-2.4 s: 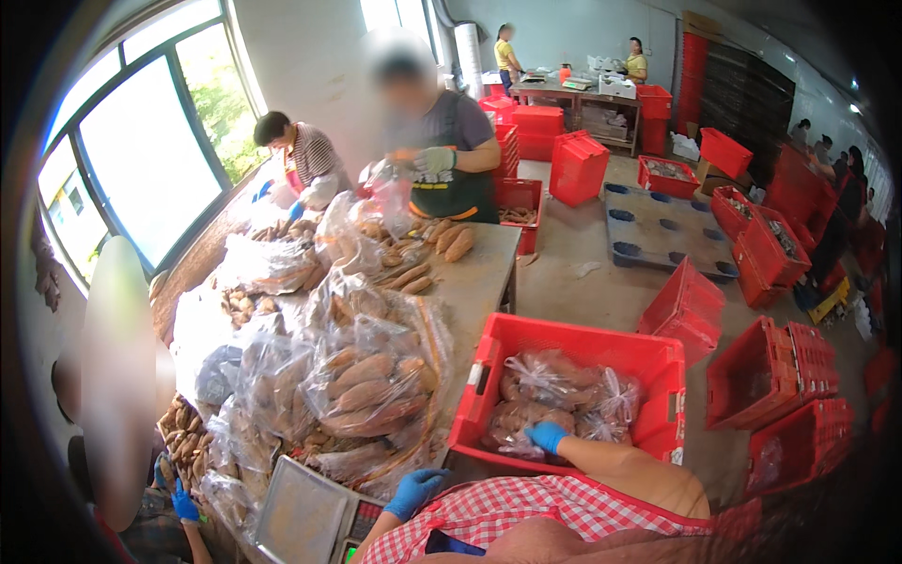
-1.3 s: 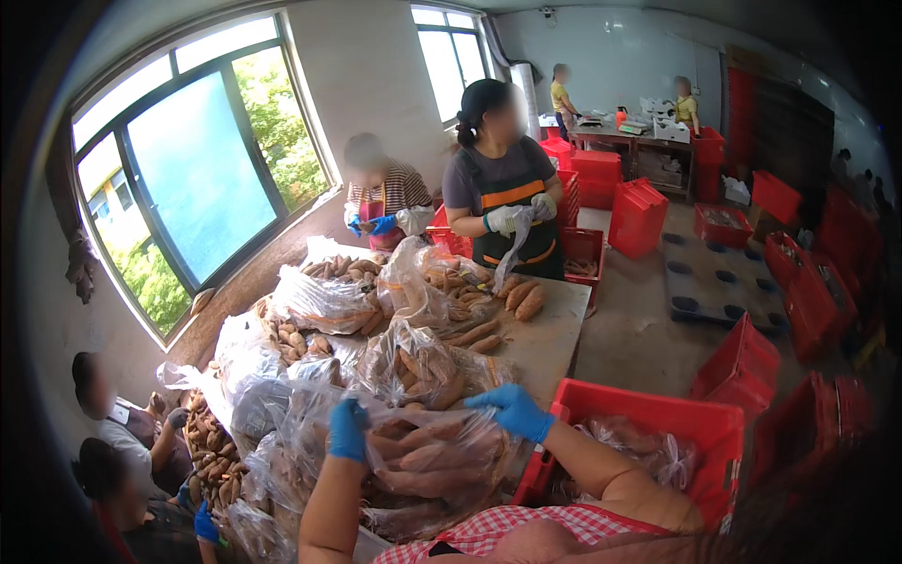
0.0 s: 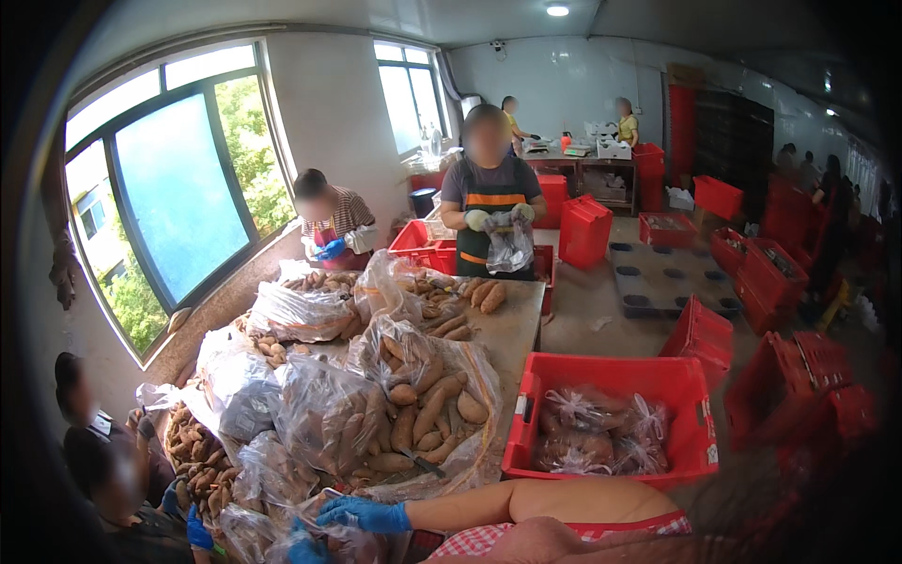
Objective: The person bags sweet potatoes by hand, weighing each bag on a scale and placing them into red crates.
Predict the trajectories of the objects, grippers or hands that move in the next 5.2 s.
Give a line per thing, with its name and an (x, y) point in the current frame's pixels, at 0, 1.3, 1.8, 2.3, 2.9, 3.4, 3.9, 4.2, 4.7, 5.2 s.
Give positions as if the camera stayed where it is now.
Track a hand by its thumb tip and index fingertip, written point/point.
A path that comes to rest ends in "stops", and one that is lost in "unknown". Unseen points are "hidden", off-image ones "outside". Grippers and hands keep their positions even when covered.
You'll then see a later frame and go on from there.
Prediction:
clear bag of reddish sweet potatoes: (342, 533) (345, 555) (336, 551) outside (323, 561) outside (333, 557) (337, 550) (328, 558) (331, 558)
tapered orange sweet potato: hidden hidden hidden hidden hidden (325, 523) (328, 481) (367, 483) (333, 483) (333, 483)
left hand: (311, 496)/(305, 493) (313, 540)/(293, 527) (306, 550)/(283, 534) outside outside outside outside outside outside outside
right hand: (337, 520)/(318, 517) (351, 544)/(328, 538) (328, 509)/(313, 504) outside outside/(319, 557) outside/(330, 560) (339, 487)/(328, 477) (370, 478)/(359, 483) (358, 487)/(350, 483) (340, 547)/(332, 547)

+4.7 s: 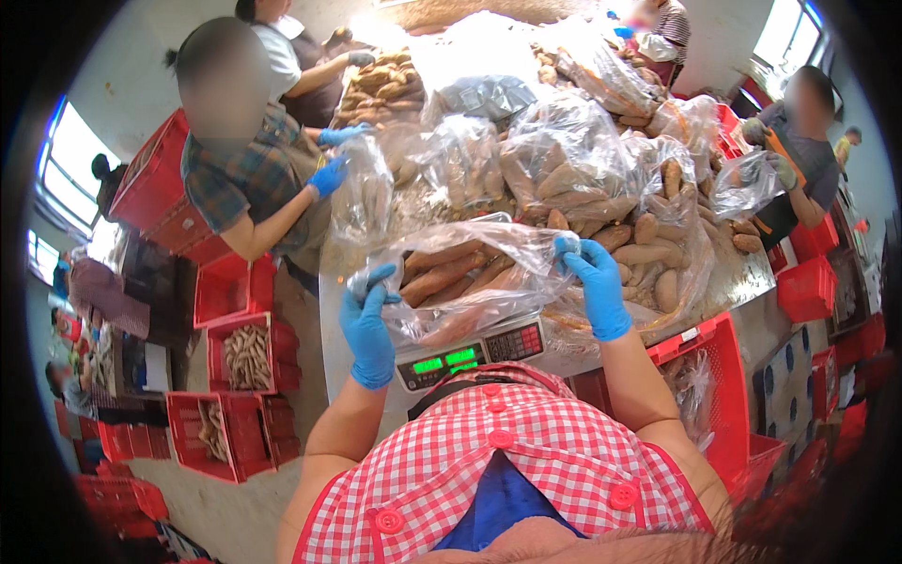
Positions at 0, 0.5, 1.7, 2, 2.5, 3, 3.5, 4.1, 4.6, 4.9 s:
clear bag of reddish sweet potatoes: (458, 282) (460, 284) (447, 283) (453, 287) (450, 287) (445, 300) (444, 286) (447, 281) (458, 282) (449, 281)
long thick sweet potato: (443, 276) (443, 276) (472, 257) (474, 240) (495, 217) (458, 261) (434, 283) (450, 284) (453, 288) hidden
left hand: (379, 286)/(384, 272) (389, 294)/(387, 267) (372, 284)/(373, 264) (378, 284)/(380, 262) (378, 287)/(384, 272) (392, 288)/(389, 272) (364, 269)/(371, 259) (380, 284)/(372, 268) (399, 267)/(404, 264) (315, 239)/(342, 200)
right hand: (568, 257)/(563, 246) (482, 284)/(472, 275) (502, 256)/(480, 239) (496, 249)/(485, 213) (513, 244)/(522, 191) (490, 274)/(474, 233) (465, 287)/(442, 259) (547, 236)/(568, 205) (547, 255)/(536, 255) (470, 184)/(458, 190)

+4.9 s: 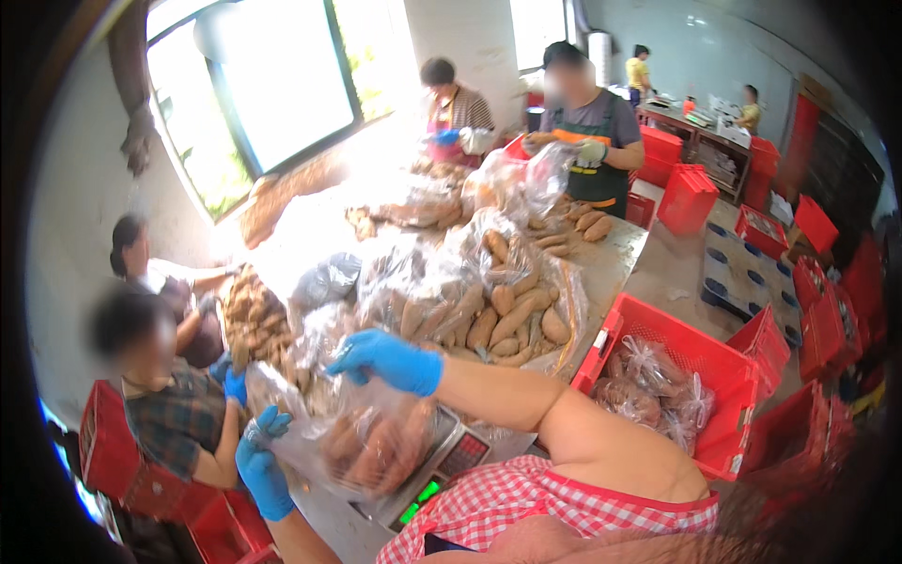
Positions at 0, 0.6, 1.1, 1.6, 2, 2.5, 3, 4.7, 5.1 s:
clear bag of reddish sweet potatoes: (369, 437) (408, 445) (392, 429) (414, 415) (403, 411) (390, 442) (420, 418) (640, 406) (633, 403)
left hand: (264, 449)/(269, 414) (336, 431)/(338, 417) (335, 415)/(332, 404) (367, 398)/(365, 391) (365, 401)/(363, 399) (353, 446)/(344, 435) (375, 377)/(378, 388) (502, 345)/(498, 341) (381, 273)/(352, 277)
right hand: (341, 365)/(337, 372) (312, 417)/(316, 433) (406, 399)/(404, 404) (348, 442)/(352, 443) (402, 474)/(407, 459) (385, 461)/(385, 452) (862, 267)/(873, 257) (622, 395)/(622, 383) (570, 388)/(565, 375)

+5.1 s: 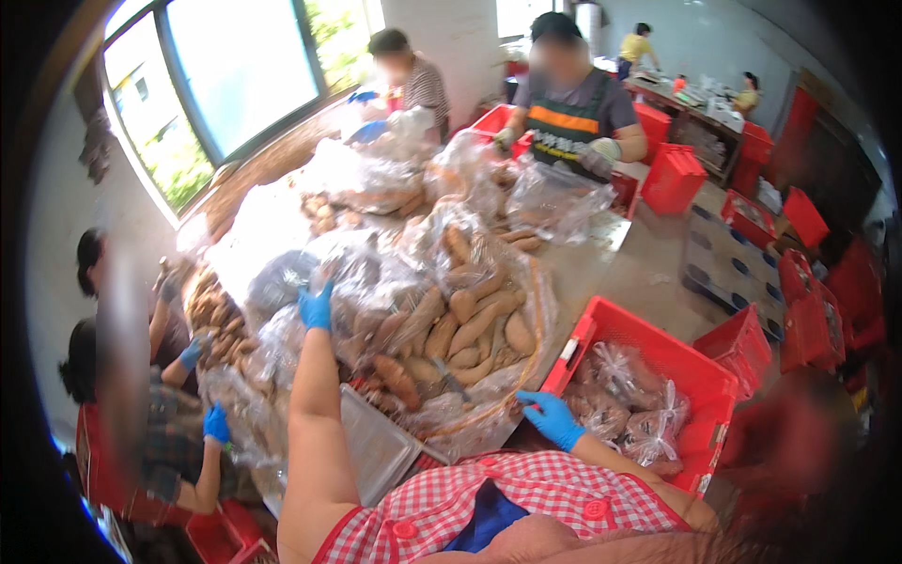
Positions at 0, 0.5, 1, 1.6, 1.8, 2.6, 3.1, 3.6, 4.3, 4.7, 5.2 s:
clear bag of brown sweet potatoes: (369, 303) (378, 300) (361, 302) (325, 446) (311, 466) (329, 474) (300, 488) (321, 460) (334, 471) (339, 457) (334, 463)
left hand: (314, 287)/(288, 292) (325, 283)/(332, 286) (267, 280)/(264, 275) (195, 413)/(177, 400) (224, 455)/(205, 442) (271, 502)/(262, 496) (273, 514)/(234, 511) (329, 493)/(312, 469) (319, 478)/(301, 456) (327, 466)/(317, 444) (338, 472)/(310, 445)
right hand: (517, 409)/(512, 393) (406, 275)/(426, 238) (401, 246)/(393, 248) (333, 328)/(320, 340) (312, 369)/(306, 384) (371, 435)/(364, 434) (321, 471)/(285, 468) (342, 461)/(328, 455) (337, 437)/(315, 421) (364, 452)/(334, 421) (490, 327)/(494, 301)

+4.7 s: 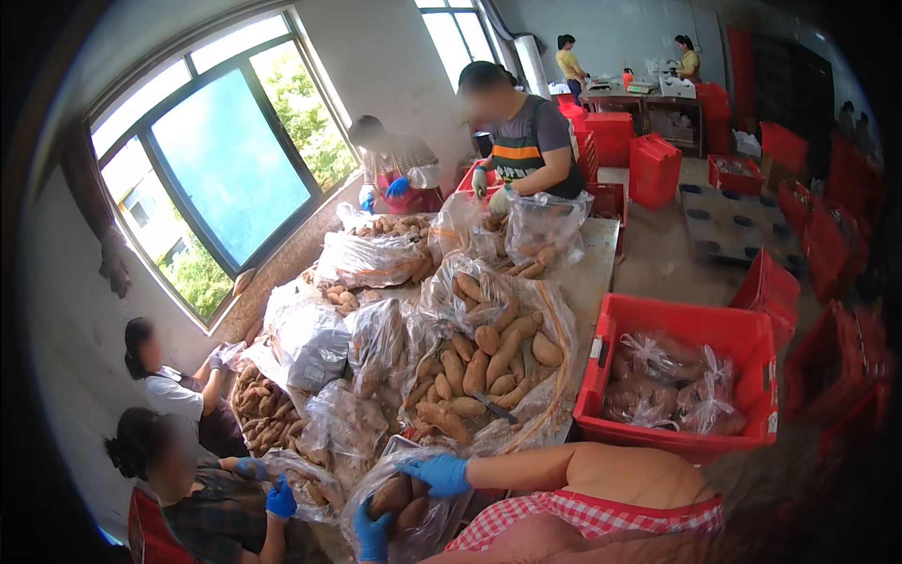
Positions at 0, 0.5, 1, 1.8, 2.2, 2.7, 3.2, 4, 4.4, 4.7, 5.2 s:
large pointed sweet potato: (505, 355) (505, 355) (505, 355) (483, 415) (465, 423) (470, 435) (495, 425) (458, 423) (468, 425) (456, 425) (386, 489)
small dark knife: (495, 409) (495, 409) (495, 409) (488, 405) (485, 404) (504, 357) (509, 378) (505, 400) (505, 399) (525, 373) hidden
left hand: (394, 512)/(381, 494) (405, 512)/(374, 492) (413, 499)/(391, 485) (474, 399)/(486, 389) (464, 407)/(458, 391) (456, 411)/(469, 401) (508, 404)/(501, 391) (411, 408)/(434, 400) (429, 415)/(458, 405) (415, 410)/(440, 401) (389, 486)/(374, 474)
right hand: (426, 486)/(392, 462) (511, 339)/(508, 316) (518, 345)/(518, 338) (527, 425)/(511, 418) (508, 437)/(499, 414) (521, 381)/(505, 377) (514, 388)/(518, 389) (519, 403)/(500, 395) (512, 402)/(490, 393) (520, 375)/(520, 377) (487, 408)/(480, 374)

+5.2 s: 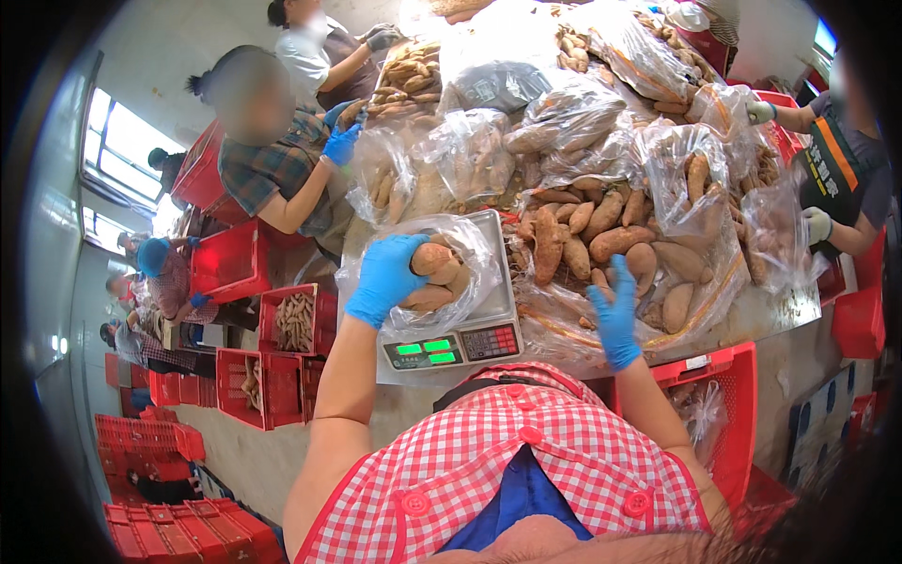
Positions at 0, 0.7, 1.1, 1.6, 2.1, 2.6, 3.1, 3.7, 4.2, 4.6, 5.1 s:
clear bag of brown sweet potatoes: (427, 276) (413, 267) (417, 257) (412, 256) (397, 270) (423, 258) (411, 263) (444, 266) (443, 265) stops
large pointed sweet potato: (430, 259) (419, 262) (415, 259) (415, 259) (411, 272) (426, 264) (432, 270) stops
small tan sweet potato: hidden hidden hidden hidden hidden hidden hidden (578, 256) (578, 256) (602, 257) (635, 260)
left hand: (434, 262)/(434, 239) (407, 237)/(420, 220) (367, 261)/(343, 216) (361, 247)/(358, 238) (338, 260)/(346, 256) (368, 265)/(371, 257) (378, 265)/(361, 248) (397, 262)/(398, 254) (391, 258)/(389, 252) stops
right hand: (587, 292)/(620, 259) (459, 242)/(448, 228) (478, 238)/(476, 238) (463, 225)/(463, 229) (475, 255)/(467, 236) (496, 258)/(495, 241) (470, 276)/(446, 230) (511, 317)/(490, 291) (599, 245)/(609, 227) (575, 224)/(588, 206) (653, 261)/(630, 261)

